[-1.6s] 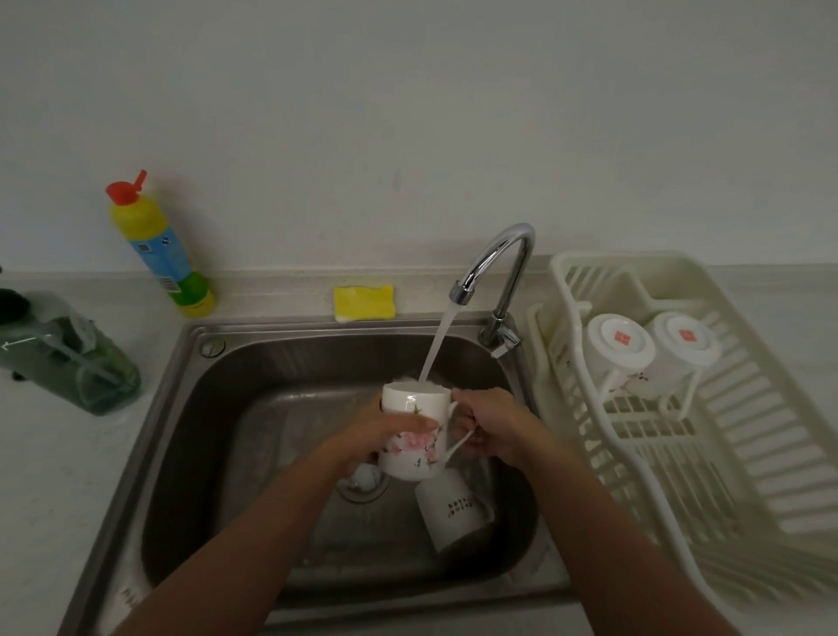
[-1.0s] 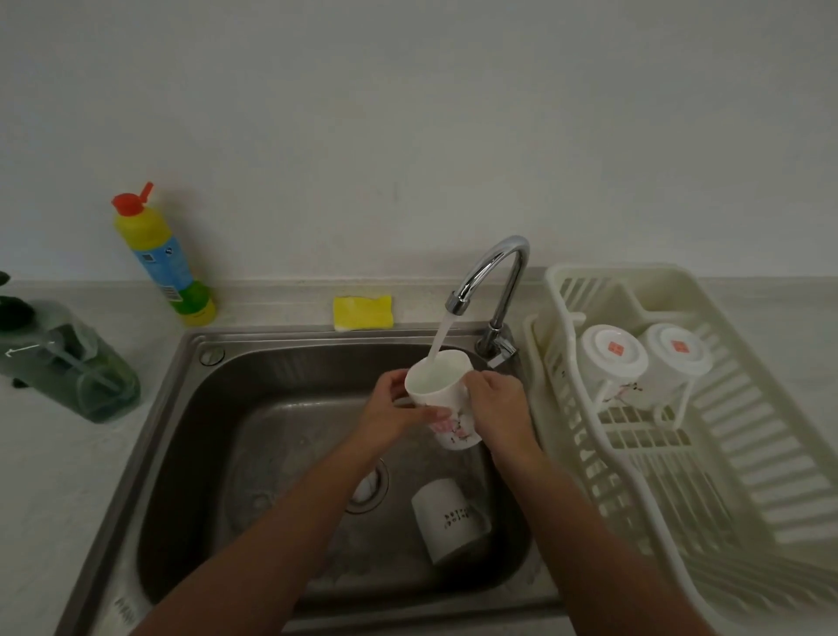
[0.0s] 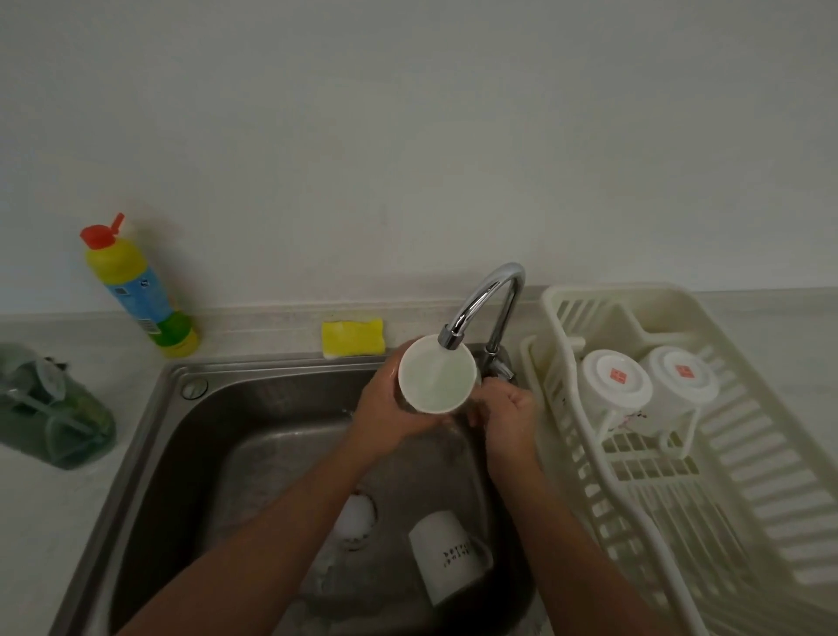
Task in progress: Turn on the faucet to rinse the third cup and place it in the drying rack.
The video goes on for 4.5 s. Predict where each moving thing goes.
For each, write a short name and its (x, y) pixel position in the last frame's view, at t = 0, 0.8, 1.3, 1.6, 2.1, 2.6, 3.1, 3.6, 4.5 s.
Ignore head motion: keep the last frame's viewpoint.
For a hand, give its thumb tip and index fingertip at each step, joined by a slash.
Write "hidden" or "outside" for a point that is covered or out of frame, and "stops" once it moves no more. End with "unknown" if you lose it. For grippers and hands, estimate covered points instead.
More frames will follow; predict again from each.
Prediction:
white floral mug: (437, 375) (422, 388) (421, 414) (419, 417) (424, 393) (429, 385) (403, 423) (424, 453) (398, 430)
left hand: (451, 417)/(424, 342) (434, 431)/(405, 360) (430, 453)/(408, 387) (438, 462)/(407, 386) (432, 458)/(395, 370) (435, 432)/(397, 356) (416, 432)/(390, 386) (419, 418)/(426, 446) (422, 452)/(385, 388)
right hand: (467, 391)/(477, 410) (458, 399)/(472, 412) (457, 422)/(460, 434) (456, 423)/(455, 429) (457, 394)/(467, 413) (466, 396)/(491, 405) (445, 409)/(469, 430) (449, 386)/(455, 413) (438, 423)/(427, 432)

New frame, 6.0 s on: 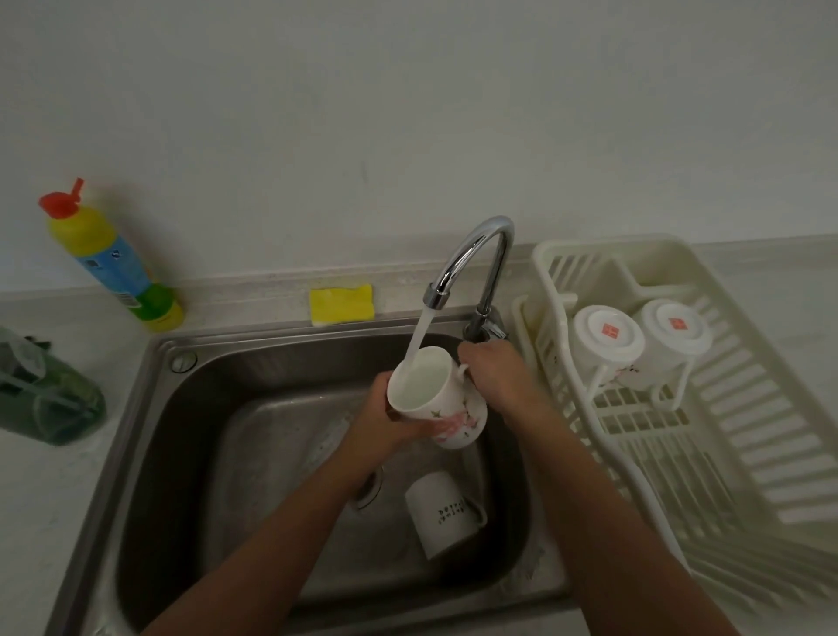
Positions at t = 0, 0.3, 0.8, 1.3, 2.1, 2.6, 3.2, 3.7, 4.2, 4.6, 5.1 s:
white floral mug: (436, 396) (426, 355) (417, 331) (390, 340) (408, 413) (434, 367) (421, 338) (380, 379) (376, 401) (393, 400) (422, 393)
left hand: (446, 432)/(409, 375) (444, 402)/(400, 327) (424, 363)/(392, 278) (399, 383)/(378, 296) (418, 395)/(402, 378) (446, 410)/(426, 340) (440, 384)/(412, 299) (389, 345)/(394, 366) (371, 349)/(404, 383) (358, 345)/(402, 368) (409, 337)/(398, 352)
right hand: (463, 346)/(468, 368) (464, 344)/(480, 365) (456, 329)/(442, 335) (428, 347)/(403, 343) (450, 368)/(470, 378) (471, 347)/(484, 363) (462, 345)/(478, 364) (418, 333)/(411, 360) (381, 341)/(392, 364) (417, 345)/(427, 382) (449, 378)/(448, 401)

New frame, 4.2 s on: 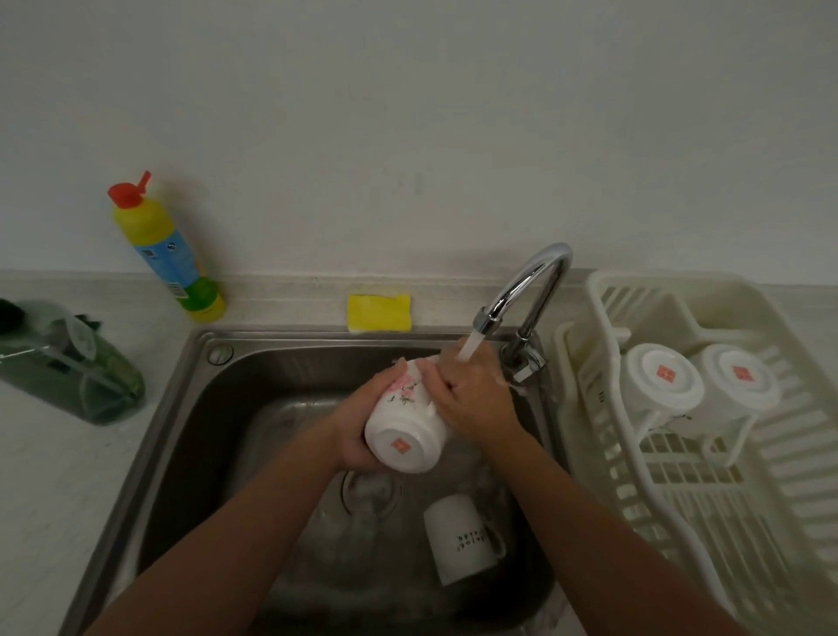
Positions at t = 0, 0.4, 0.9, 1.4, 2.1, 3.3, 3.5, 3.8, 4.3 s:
white floral mug: (410, 420) (426, 420) (455, 414) (471, 403) (382, 387) (449, 405) (441, 394) (395, 390) (413, 405)
left hand: (409, 365)/(438, 403) (396, 359)/(438, 387) (449, 357)/(434, 369) (496, 456)/(466, 358) (390, 414)/(373, 343) (469, 437)/(430, 329) (451, 440)/(422, 317) (422, 421)/(385, 345) (435, 412)/(405, 362)
right hand: (422, 360)/(429, 383) (456, 365)/(464, 405) (484, 402)/(482, 427) (484, 399)/(467, 400) (426, 359)/(422, 407) (482, 406)/(457, 412) (476, 403)/(462, 416) (434, 387)/(435, 402) (459, 364)/(450, 400)

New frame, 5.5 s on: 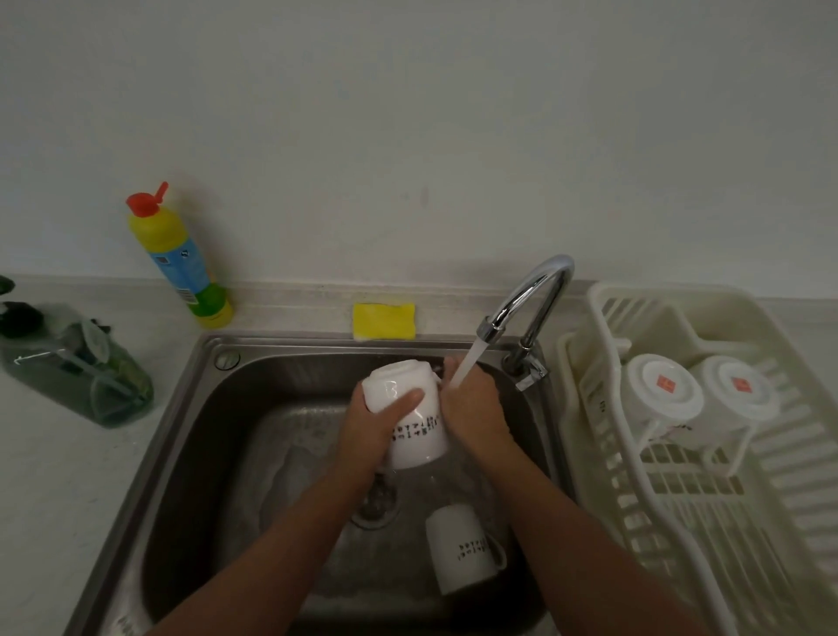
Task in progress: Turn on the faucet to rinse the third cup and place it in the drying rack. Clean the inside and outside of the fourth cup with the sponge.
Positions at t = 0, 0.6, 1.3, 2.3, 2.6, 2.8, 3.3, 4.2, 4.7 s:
white floral mug: (406, 413) (459, 396) (365, 385) (425, 447) (741, 378) (833, 440) (765, 515) (738, 506) (738, 506)
left hand: (430, 397)/(400, 376) (492, 422)/(448, 354) (383, 415)/(346, 331) (444, 509)/(420, 395) (834, 526)/(738, 315) outside (803, 570)/(776, 465) (759, 464)/(739, 407) (402, 382)/(398, 370)
right hand: (445, 364)/(442, 381) (533, 389)/(531, 374) (415, 350)/(398, 388) (484, 422)/(461, 466) outside outside (827, 565)/(832, 586) (837, 427)/(827, 412) (437, 367)/(427, 367)

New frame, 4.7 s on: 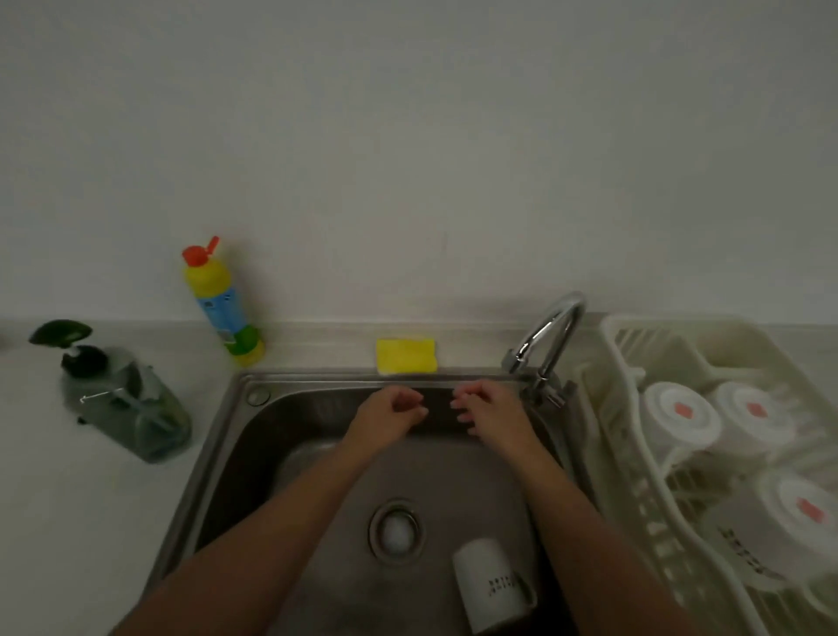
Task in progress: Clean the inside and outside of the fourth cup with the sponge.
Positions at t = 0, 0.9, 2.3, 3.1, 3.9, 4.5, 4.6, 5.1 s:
white floral mug: (491, 585) (491, 585) (491, 585) (491, 585) (498, 610) (454, 568) (441, 559) (414, 540)
yellow sponge: (406, 355) (371, 382) (117, 343) (395, 353) (552, 559) (535, 557) (518, 551) (436, 550)
left hand: (428, 414)/(424, 402) (340, 388)/(346, 381) (50, 382)/(54, 315) (336, 355)/(333, 301) (474, 614)/(524, 580) (477, 614)/(473, 531) (468, 603)/(455, 520) (447, 601)/(430, 497)
right hand: (463, 398)/(454, 398) (363, 384)/(365, 375) (94, 330)/(122, 332) (396, 353)/(394, 340) (554, 544)/(546, 546) (542, 544)/(537, 545) (524, 536)/(523, 532) (426, 550)/(414, 531)

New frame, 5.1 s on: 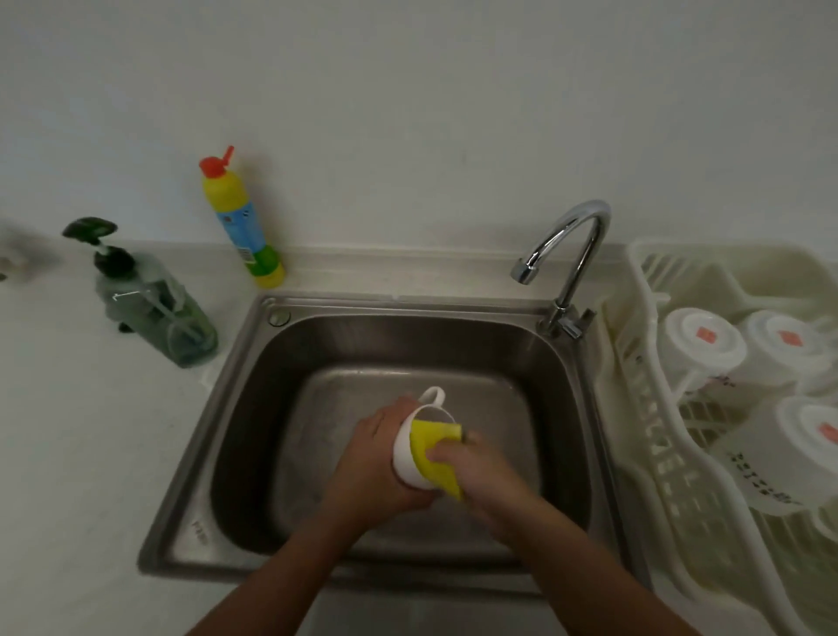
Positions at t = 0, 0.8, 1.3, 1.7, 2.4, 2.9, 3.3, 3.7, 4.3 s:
white floral mug: (418, 446) (408, 417) (408, 420) (393, 417) (405, 405) (402, 409) (399, 403) (380, 414) (408, 394)
yellow sponge: (437, 454) (418, 463) (416, 468) (432, 464) (426, 448) (424, 451) (419, 456) (436, 458) (443, 437)
left hand: (443, 495)/(432, 404) (417, 470)/(423, 368) (419, 465)/(426, 366) (398, 458)/(422, 371) (430, 441)/(396, 360) (422, 442)/(405, 361) (413, 445)/(408, 351) (379, 454)/(409, 364) (405, 430)/(402, 355)
right hand: (426, 451)/(417, 436) (405, 461)/(397, 439) (399, 462)/(392, 428) (432, 471)/(415, 454) (392, 446)/(398, 424) (398, 443)/(393, 423) (384, 448)/(382, 420) (438, 461)/(392, 416) (432, 441)/(418, 416)

